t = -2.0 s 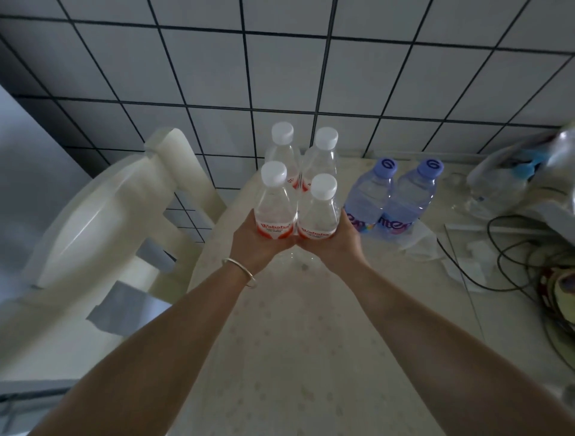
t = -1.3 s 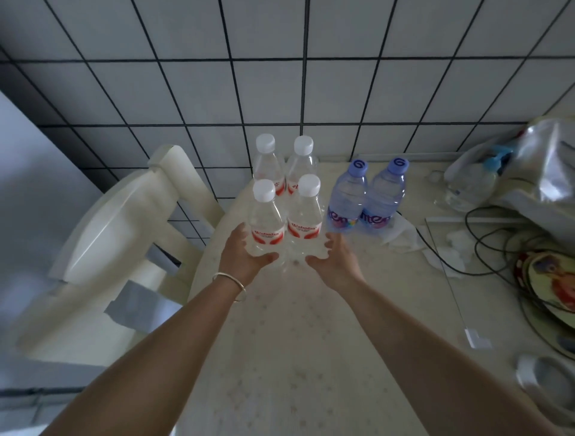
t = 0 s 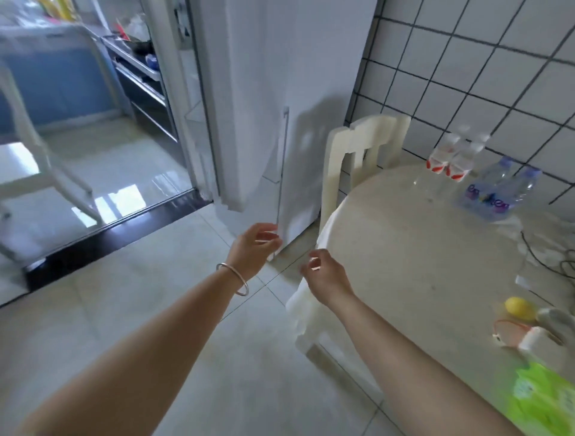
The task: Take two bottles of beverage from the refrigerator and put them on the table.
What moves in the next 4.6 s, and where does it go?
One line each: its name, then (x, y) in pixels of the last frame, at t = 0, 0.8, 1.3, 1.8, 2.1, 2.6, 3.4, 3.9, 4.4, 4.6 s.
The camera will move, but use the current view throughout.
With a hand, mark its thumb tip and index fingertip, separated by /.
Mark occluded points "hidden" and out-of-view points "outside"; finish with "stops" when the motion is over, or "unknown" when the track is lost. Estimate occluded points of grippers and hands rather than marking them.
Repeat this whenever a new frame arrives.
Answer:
left hand: (281, 240)/(278, 230) (22, 198)/(23, 189) (83, 95)/(81, 92) (171, 53)/(174, 49) (209, 31)/(212, 26) (257, 3)/outside outside outside outside outside
right hand: (301, 262)/(308, 252) (62, 196)/(92, 183) (113, 98)/(137, 95) (186, 51)/(203, 53) (217, 27)/(231, 28) (264, 2)/(277, 1) outside outside outside outside

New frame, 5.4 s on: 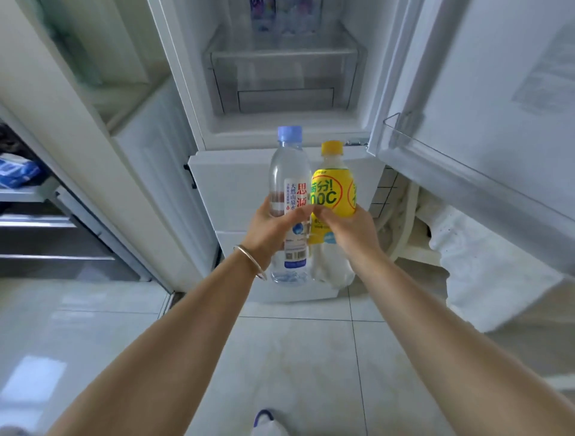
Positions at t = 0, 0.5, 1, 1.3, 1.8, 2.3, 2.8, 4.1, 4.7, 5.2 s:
blue-capped clear water bottle with white label: (290, 205) (393, 392) outside outside outside outside outside (535, 118) stops
yellow-capped drink bottle with yellow label: (332, 211) (455, 401) outside outside outside outside outside (566, 114) (567, 119) (567, 119)
left hand: (317, 213)/(299, 204) (423, 387)/(393, 357) outside outside outside outside outside (542, 125)/(536, 114) (550, 129)/(516, 127) outside/(571, 109)
right hand: (308, 204)/(318, 206) (417, 379)/(419, 377) outside outside outside outside outside (546, 127)/(558, 118) (559, 137)/(565, 136) outside

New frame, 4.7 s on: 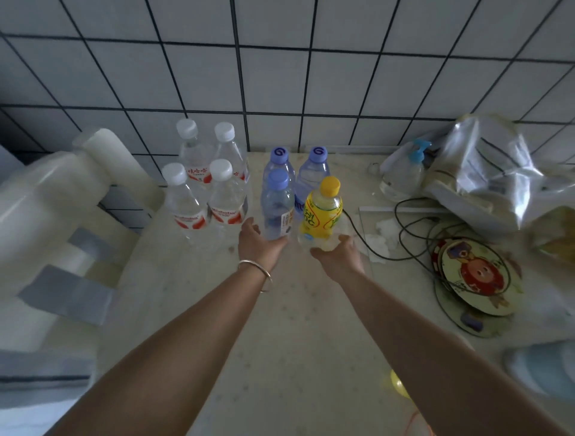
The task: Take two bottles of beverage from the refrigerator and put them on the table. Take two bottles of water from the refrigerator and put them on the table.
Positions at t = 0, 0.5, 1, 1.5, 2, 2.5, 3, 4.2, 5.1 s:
left hand: (293, 234)/(257, 217) (254, 306)/(209, 266) outside unknown
right hand: (311, 247)/(339, 234) (301, 315)/(338, 265) outside unknown

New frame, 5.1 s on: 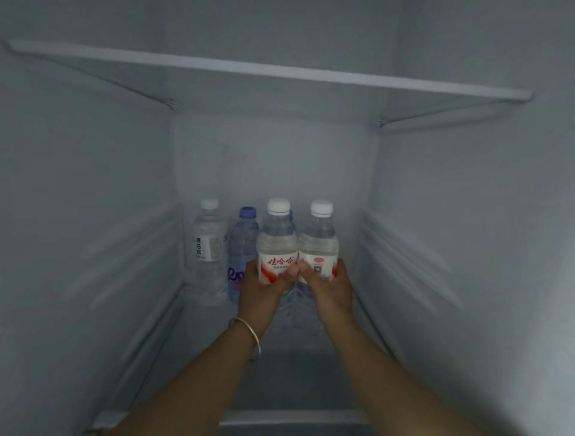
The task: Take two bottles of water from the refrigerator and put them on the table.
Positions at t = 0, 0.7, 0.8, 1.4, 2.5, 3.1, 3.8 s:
white-capped water bottle with red and white label: (278, 263) outside outside hidden hidden hidden hidden
white-capped water bottle with red and white label: (318, 264) outside outside hidden hidden hidden hidden
left hand: (299, 266)/(280, 260) outside unknown
right hand: (297, 262)/(313, 255) outside outside unknown

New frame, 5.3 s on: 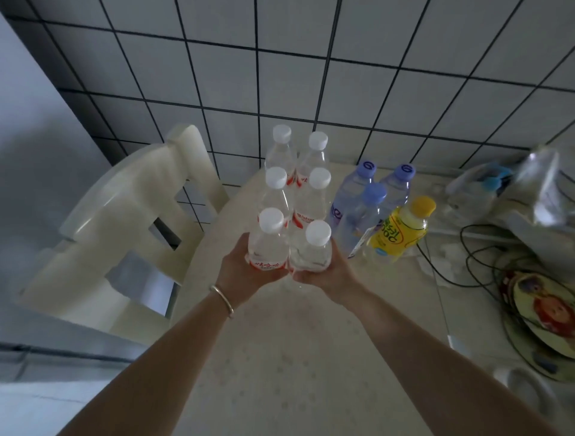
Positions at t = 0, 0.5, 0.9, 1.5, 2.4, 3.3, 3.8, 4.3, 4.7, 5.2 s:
white-capped water bottle with red and white label: (269, 245) (265, 246) (268, 257) (268, 257) hidden hidden hidden hidden hidden hidden
left hand: (287, 272)/(265, 242) (283, 275)/(258, 240) (275, 341)/(225, 288) outside unknown
right hand: (286, 277)/(308, 245) (294, 279)/(315, 249) (333, 350)/(365, 306) outside unknown

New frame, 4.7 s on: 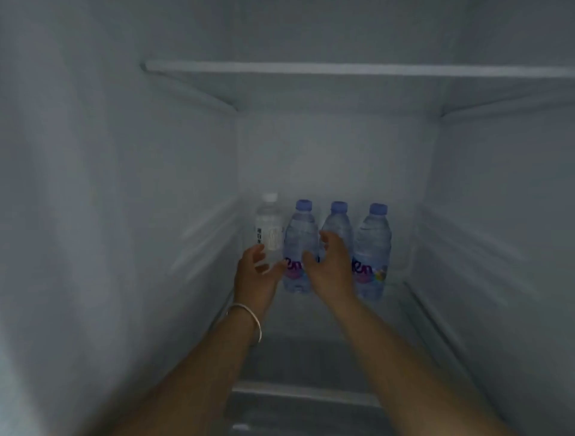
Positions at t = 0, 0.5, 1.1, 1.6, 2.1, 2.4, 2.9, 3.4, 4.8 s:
white-capped water bottle with black and white label: (270, 237) (268, 235) (263, 245) (242, 272) hidden hidden hidden hidden hidden
blue-tinted water bottle with colourful purple label: (300, 247) (300, 247) (300, 251) (309, 278) outside hidden hidden hidden hidden
left hand: (285, 259)/(264, 243) (284, 239)/(271, 221) (286, 244)/(268, 239) (267, 265)/(254, 250) unknown
right hand: (308, 248)/(311, 240) (290, 225)/(311, 194) (284, 254)/(296, 238) (276, 279)/(307, 245) unknown

